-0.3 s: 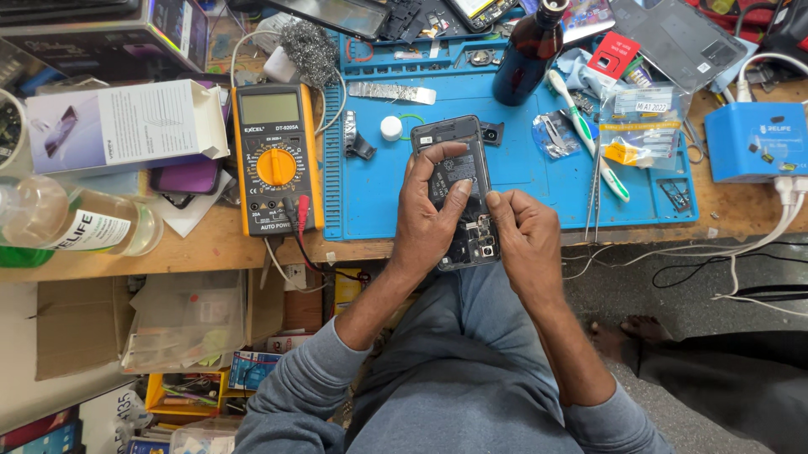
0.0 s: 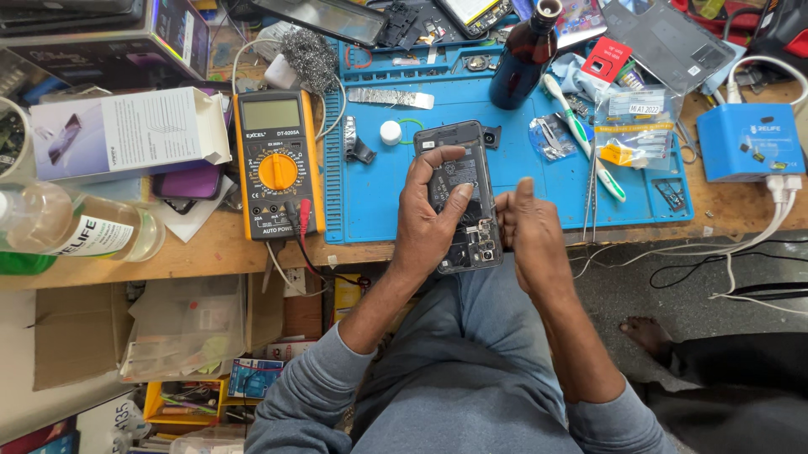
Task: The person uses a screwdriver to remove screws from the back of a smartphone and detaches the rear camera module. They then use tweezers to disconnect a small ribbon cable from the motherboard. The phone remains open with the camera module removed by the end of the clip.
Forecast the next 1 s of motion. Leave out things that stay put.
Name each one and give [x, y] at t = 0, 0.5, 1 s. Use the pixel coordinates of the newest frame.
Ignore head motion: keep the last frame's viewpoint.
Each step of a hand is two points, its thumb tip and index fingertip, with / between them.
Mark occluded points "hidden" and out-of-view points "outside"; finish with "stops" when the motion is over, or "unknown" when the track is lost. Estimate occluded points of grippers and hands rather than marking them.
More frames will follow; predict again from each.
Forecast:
right hand: [515, 186]/[483, 213] [494, 214]/[484, 202] [509, 189]/[483, 212]

